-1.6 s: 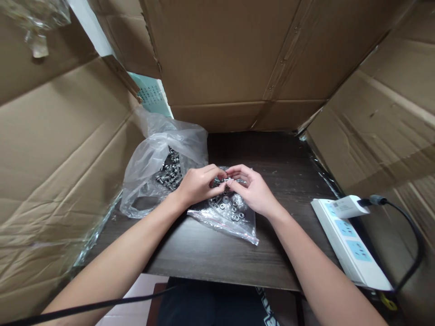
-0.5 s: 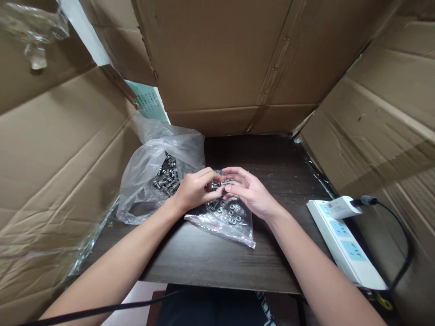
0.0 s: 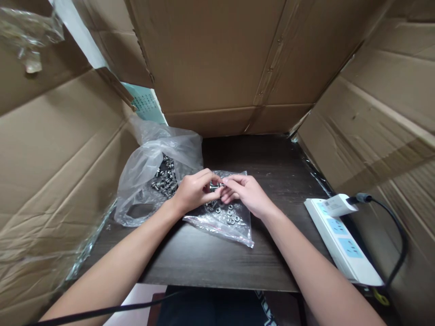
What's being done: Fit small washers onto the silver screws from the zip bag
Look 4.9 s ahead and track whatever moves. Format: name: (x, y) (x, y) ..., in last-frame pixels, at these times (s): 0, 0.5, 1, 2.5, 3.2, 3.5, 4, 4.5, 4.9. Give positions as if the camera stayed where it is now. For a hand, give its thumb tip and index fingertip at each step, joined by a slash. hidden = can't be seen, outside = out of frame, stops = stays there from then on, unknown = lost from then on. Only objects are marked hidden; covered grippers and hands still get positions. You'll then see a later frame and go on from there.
right hand: (220, 180)/(220, 185) (221, 179)/(220, 178) (223, 179)/(219, 181) (223, 176)/(222, 177) (224, 175)/(222, 176) (225, 183)/(225, 165) (227, 185)/(224, 168) (225, 185)/(221, 174) (221, 186)/(221, 174)

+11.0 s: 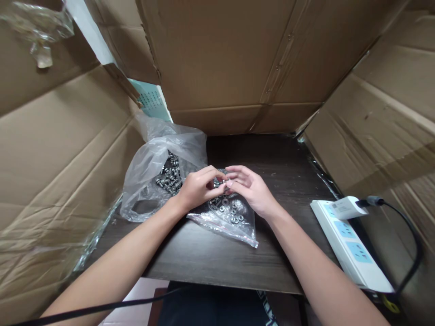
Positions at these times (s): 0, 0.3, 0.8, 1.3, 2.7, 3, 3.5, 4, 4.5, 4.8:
right hand: (225, 180)/(226, 173) (226, 180)/(224, 174) (226, 177)/(226, 184) (229, 175)/(226, 172) stops

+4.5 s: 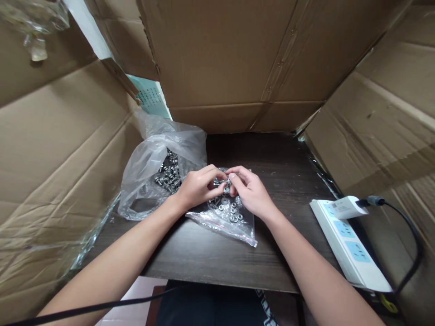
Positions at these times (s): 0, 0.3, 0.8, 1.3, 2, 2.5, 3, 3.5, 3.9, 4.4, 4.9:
right hand: (228, 175)/(225, 175) (223, 183)/(223, 172) (227, 176)/(223, 177) (226, 175)/(224, 178) (227, 173)/(222, 177) (226, 180)/(225, 171) (229, 174)/(224, 175) (226, 177)/(224, 171) (223, 180)/(221, 177) (226, 173)/(224, 184) (228, 175)/(227, 168)

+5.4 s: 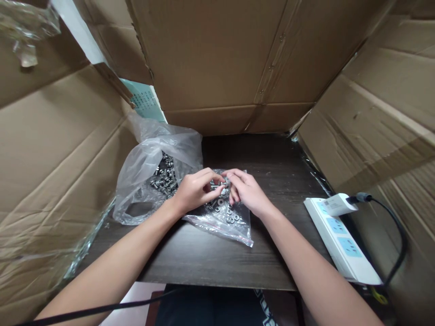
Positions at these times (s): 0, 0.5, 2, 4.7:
right hand: (226, 174)/(221, 175) (223, 176)/(221, 175) (222, 178)/(220, 175) (269, 235)/(242, 239)

